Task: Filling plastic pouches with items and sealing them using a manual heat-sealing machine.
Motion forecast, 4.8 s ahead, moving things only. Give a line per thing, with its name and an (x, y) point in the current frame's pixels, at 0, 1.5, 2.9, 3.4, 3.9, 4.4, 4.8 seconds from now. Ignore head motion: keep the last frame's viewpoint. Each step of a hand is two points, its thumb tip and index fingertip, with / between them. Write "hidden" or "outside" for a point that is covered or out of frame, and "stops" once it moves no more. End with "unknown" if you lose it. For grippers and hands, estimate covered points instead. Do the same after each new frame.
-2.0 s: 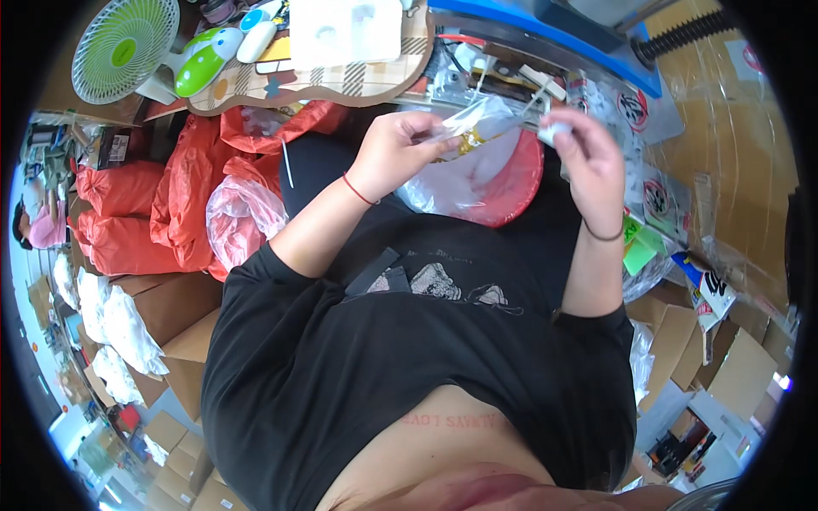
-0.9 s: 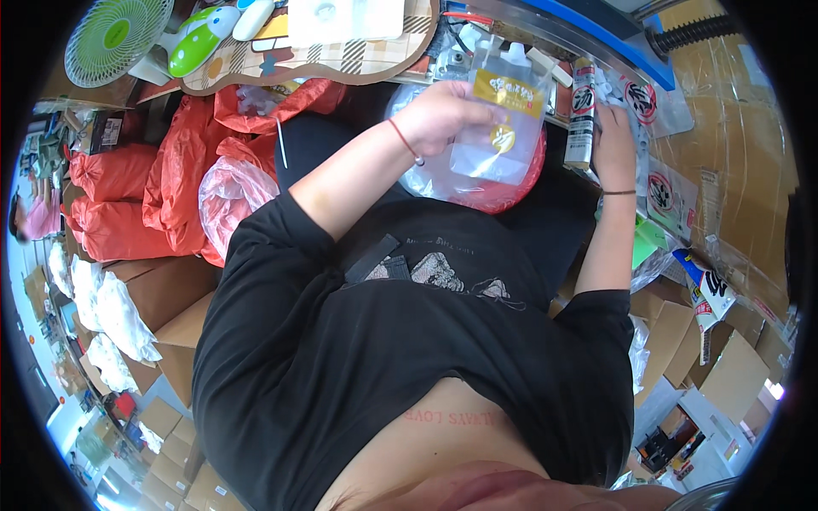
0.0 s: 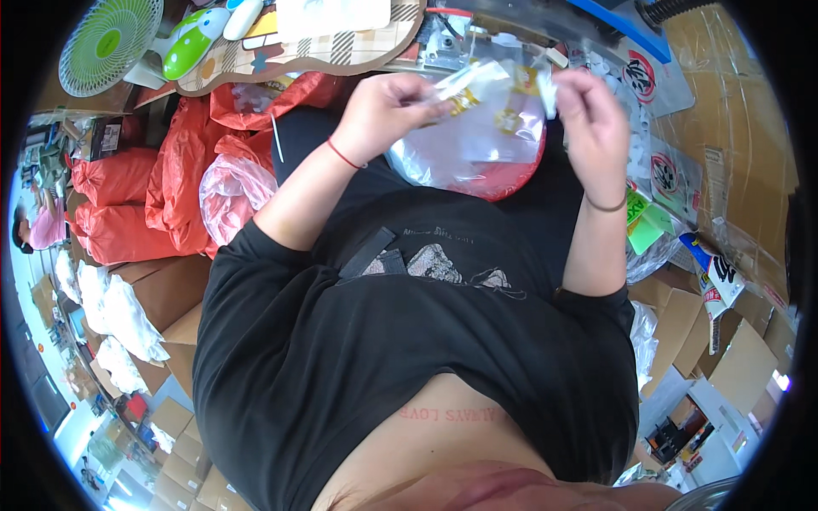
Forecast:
clear pouch with gold label: (468, 89) (494, 98) hidden hidden hidden hidden hidden
clear pouch with gold label: hidden hidden (525, 166) (504, 138) (519, 153) (499, 99) (499, 99)
white plastic spout: (547, 93) (504, 35) hidden hidden hidden hidden hidden
white plastic spout: hidden hidden (551, 107) (536, 81) (552, 108) (507, 34) (508, 35)
left hand: (440, 98)/(440, 98) (489, 90)/(493, 85) (521, 152)/(526, 149) (499, 135)/(509, 125) (512, 162)/(515, 161) (495, 87)/(499, 87) (408, 7)/outside
right hand: (559, 89)/(553, 82) (600, 110)/(601, 101) (567, 105)/(553, 91) (585, 117)/(595, 93) (550, 125)/(549, 94) (602, 117)/(605, 91) (593, 104)/(595, 79)

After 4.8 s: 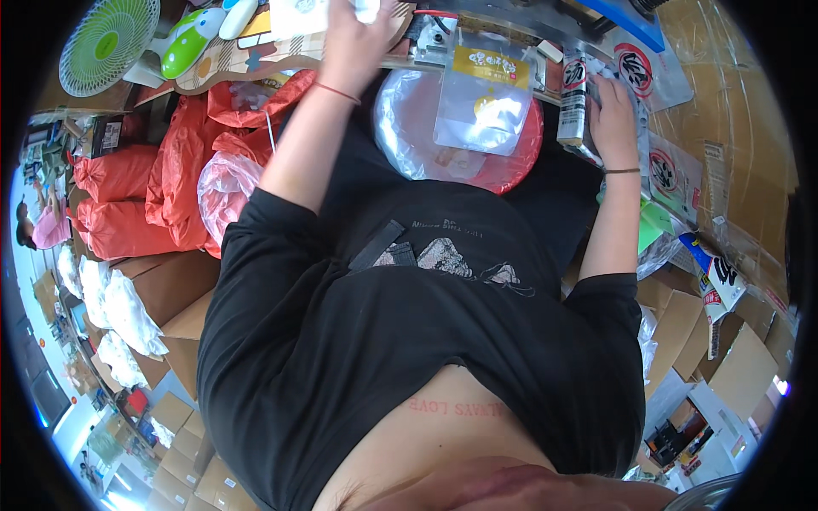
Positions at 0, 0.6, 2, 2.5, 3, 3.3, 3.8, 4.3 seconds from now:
clear pouch with gold label: hidden (423, 74) (489, 105) (490, 89) (490, 89) hidden hidden hidden
clear pouch with gold label: hidden hidden hidden hidden (497, 116) (514, 155) (498, 133) (486, 95)
white plastic spout: hidden hidden hidden hidden (545, 72) (562, 86) (515, 64) hidden
left hand: (398, 3)/outside (398, 79)/(394, 78) (489, 96)/(497, 92) (355, 40)/(347, 13) (464, 123)/(459, 126) (503, 151)/(503, 159) (493, 133)/(502, 130) (483, 87)/(489, 85)
right hand: (590, 100)/(591, 74) (588, 89)/(589, 65) (595, 89)/(593, 68) (618, 102)/(618, 87) (553, 78)/(545, 65) (558, 84)/(550, 81) (602, 90)/(599, 80) (575, 150)/(578, 150)

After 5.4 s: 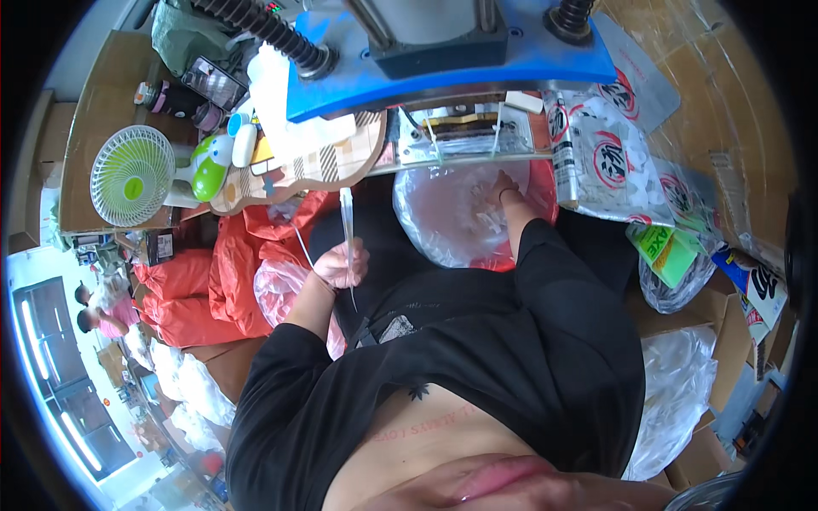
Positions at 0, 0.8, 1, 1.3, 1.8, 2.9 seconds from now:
clear pouch with gold label: hidden hidden hidden (507, 247) (452, 237) hidden
clear pouch with gold label: (348, 243) (352, 249) (356, 246) (373, 230) (430, 216) hidden
left hand: (343, 259)/(351, 252) (346, 256)/(355, 249) (349, 252)/(363, 237) (368, 241)/(375, 219) (385, 253)/(391, 229) (333, 235)/(326, 223)
right hand: (484, 195)/(501, 171) (488, 216)/(491, 211) (496, 191)/(492, 190) (546, 230)/(537, 225) (476, 213)/(469, 196) (494, 216)/(498, 212)

